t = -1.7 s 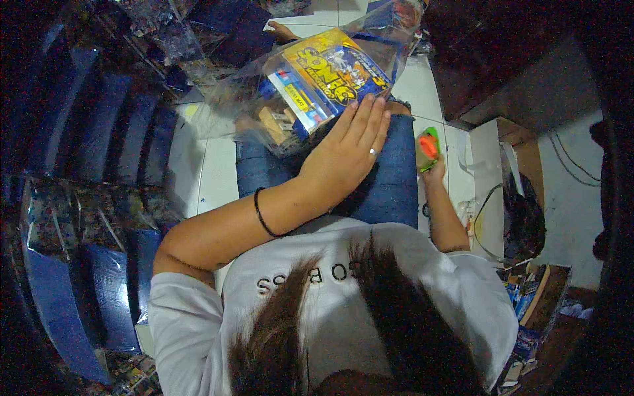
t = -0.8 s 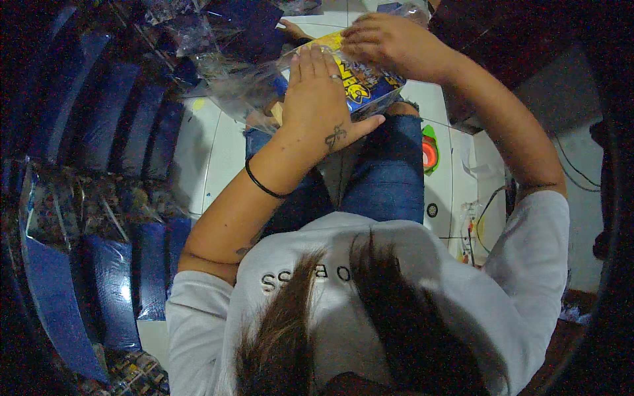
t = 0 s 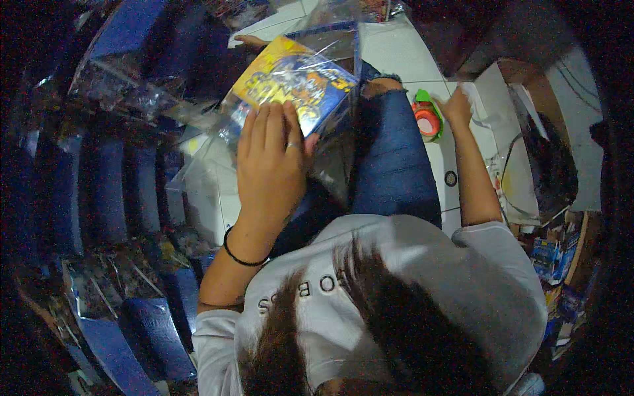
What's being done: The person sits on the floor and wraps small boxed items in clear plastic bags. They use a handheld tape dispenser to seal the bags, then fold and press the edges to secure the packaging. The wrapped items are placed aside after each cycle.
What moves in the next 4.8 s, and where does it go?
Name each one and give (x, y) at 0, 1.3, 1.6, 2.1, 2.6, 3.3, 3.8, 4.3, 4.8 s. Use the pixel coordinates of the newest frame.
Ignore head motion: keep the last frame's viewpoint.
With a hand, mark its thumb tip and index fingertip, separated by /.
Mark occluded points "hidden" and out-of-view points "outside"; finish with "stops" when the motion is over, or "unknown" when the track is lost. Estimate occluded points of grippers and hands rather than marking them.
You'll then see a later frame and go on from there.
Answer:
toy truck in clear plastic bag: (287, 99) (278, 113) (281, 99) (287, 88) (294, 95) (286, 99) (293, 75) (316, 121) (309, 126)
green and orange tape dispenser: (427, 117) (225, 102) (355, 205) (383, 158) (430, 118) hidden hidden hidden hidden
left hand: (309, 140)/(287, 106) (337, 137)/(323, 117) (329, 132)/(313, 113) (327, 151)/(339, 120) (287, 52)/(279, 63) (252, 10)/(235, 22) (155, 31)/(158, 33) (210, 159)/(216, 180) (315, 111)/(302, 99)
right hand: (432, 98)/(460, 83) (301, 33)/(291, 7) (437, 211)/(429, 150) (406, 163)/(401, 136) (438, 122)/(456, 113) (337, 180)/(355, 126) (427, 96)/(427, 80) (378, 35)/(387, 24) (330, 95)/(324, 88)

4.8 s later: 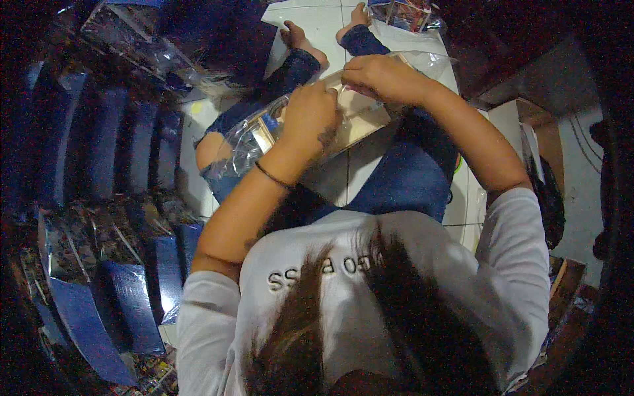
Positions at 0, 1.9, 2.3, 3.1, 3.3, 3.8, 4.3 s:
toy truck in clear plastic bag: (327, 117) (329, 116) (330, 114) (334, 116) (329, 113) (356, 108) (351, 122)
green and orange tape dispenser: hidden (341, 64) (390, 148) (460, 142) (444, 136) stops
left hand: (337, 103)/(326, 87) (340, 92)/(334, 95) (338, 90)/(332, 91) (337, 75)/(324, 83) (333, 66)/(329, 95) (323, 96)/(311, 80) (340, 172)/(306, 98)
right hand: (355, 90)/(351, 82) (346, 48)/(347, 33) (414, 156)/(409, 119) (453, 138)/(474, 136) (354, 145)/(393, 109) (390, 49)/(353, 61) (350, 3)/outside

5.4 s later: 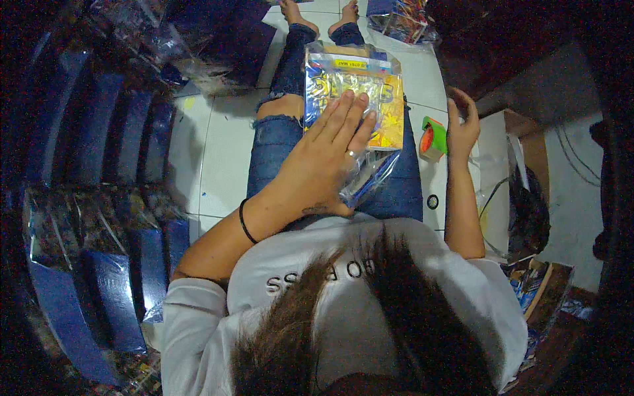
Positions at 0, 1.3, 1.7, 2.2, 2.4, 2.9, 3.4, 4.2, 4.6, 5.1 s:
toy truck in clear plastic bag: (354, 111) (354, 102) (358, 103) (350, 59) (346, 74) (353, 100) (365, 96) (362, 91) (365, 89) (372, 104)
green and orange tape dispenser: (432, 140) (444, 93) (433, 133) hidden hidden hidden (428, 144) (420, 140) (460, 52) (294, 76)
left hand: (346, 208)/(378, 119) (351, 188)/(362, 114) (361, 184)/(395, 102) (388, 24)/(350, 20) (368, 28)/(335, 39) (327, 80)/(293, 55) (352, 128)/(336, 36) (366, 136)/(383, 89) (368, 140)/(386, 94) (378, 158)/(392, 103)
right hand: (436, 113)/(451, 97) (479, 117)/(448, 79) (434, 142)/(428, 124) (388, 121)/(419, 100) (424, 67)/(404, 61) (415, 36)/(383, 38) (384, 12)/outside (413, 149)/(424, 127) (474, 66)/(473, 40) (319, 54)/(306, 41)

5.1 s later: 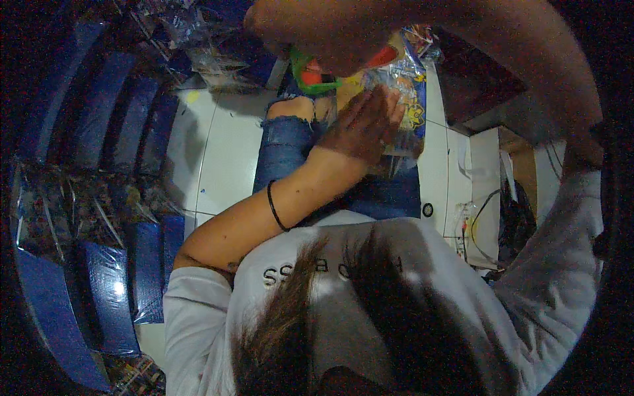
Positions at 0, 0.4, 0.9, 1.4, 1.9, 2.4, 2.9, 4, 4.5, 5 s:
toy truck in clear plastic bag: (381, 107) (377, 101) (368, 94) (367, 111) (371, 96) (322, 113) (324, 102) (311, 98) stops
green and orange tape dispenser: (337, 67) (478, 116) (424, 144) (440, 144) (440, 144) (440, 144) (440, 144) hidden hidden hidden
left hand: (382, 160)/(402, 107) (373, 147)/(392, 110) (393, 180)/(410, 133) (350, 54)/(314, 27) (345, 88)/(317, 56) (376, 176)/(388, 141) (303, 122)/(267, 64) (268, 109)/(260, 106) (290, 68)/(288, 73) (307, 50)/(304, 52)
right hand: (350, 52)/(335, 38) (499, 141)/(475, 107) (429, 150)/(428, 134) (420, 64)/(401, 52) (394, 59)/(369, 62) (301, 49)/(294, 54) (298, 66)/(286, 44) (309, 59)/(317, 52) (320, 58)/(325, 54) (322, 54)/(320, 50)

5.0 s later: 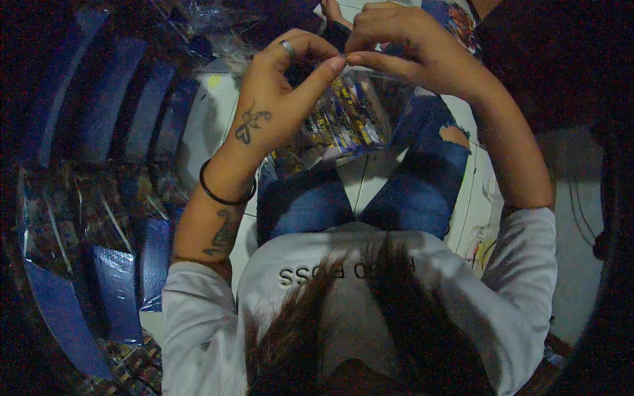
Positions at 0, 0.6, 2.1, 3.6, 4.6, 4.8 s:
left hand: (340, 60)/(334, 59) (337, 66)/(328, 59) (330, 100)/(323, 84) (296, 105)/(288, 95) (335, 92)/(334, 80) (327, 96)/(325, 85)
right hand: (357, 67)/(355, 60) (360, 69)/(358, 55) (386, 78)/(385, 65) (364, 90)/(354, 77) (399, 76)/(395, 59) (382, 84)/(377, 68)

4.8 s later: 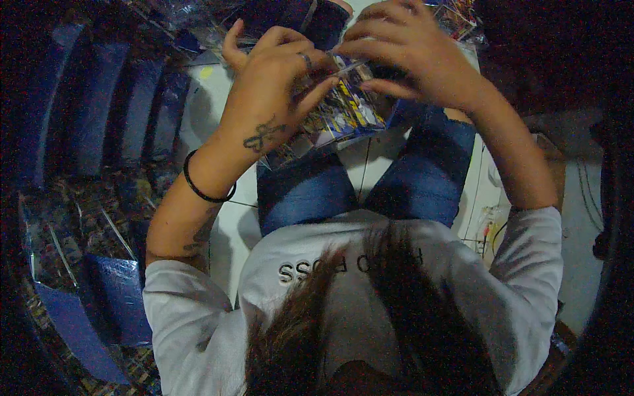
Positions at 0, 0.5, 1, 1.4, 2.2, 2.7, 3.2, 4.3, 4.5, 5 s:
green and orange tape dispenser: hidden hidden hidden hidden hidden (468, 163) (468, 163) (468, 163) (468, 163) (492, 125)
left hand: (321, 83)/(318, 73) (333, 78)/(324, 62) (336, 72)/(333, 57) (324, 89)/(323, 77) (340, 78)/(334, 77) (338, 98)/(334, 90) (322, 110)/(318, 103) (320, 122)/(313, 100) (326, 167)/(326, 113) (341, 165)/(344, 125)
right hand: (380, 68)/(373, 51) (364, 77)/(357, 65) (370, 70)/(366, 62) (394, 71)/(389, 55) (371, 91)/(353, 72) (374, 92)/(363, 80) (387, 92)/(371, 75) (332, 139)/(320, 116) (429, 123)/(451, 106) (499, 134)/(494, 128)

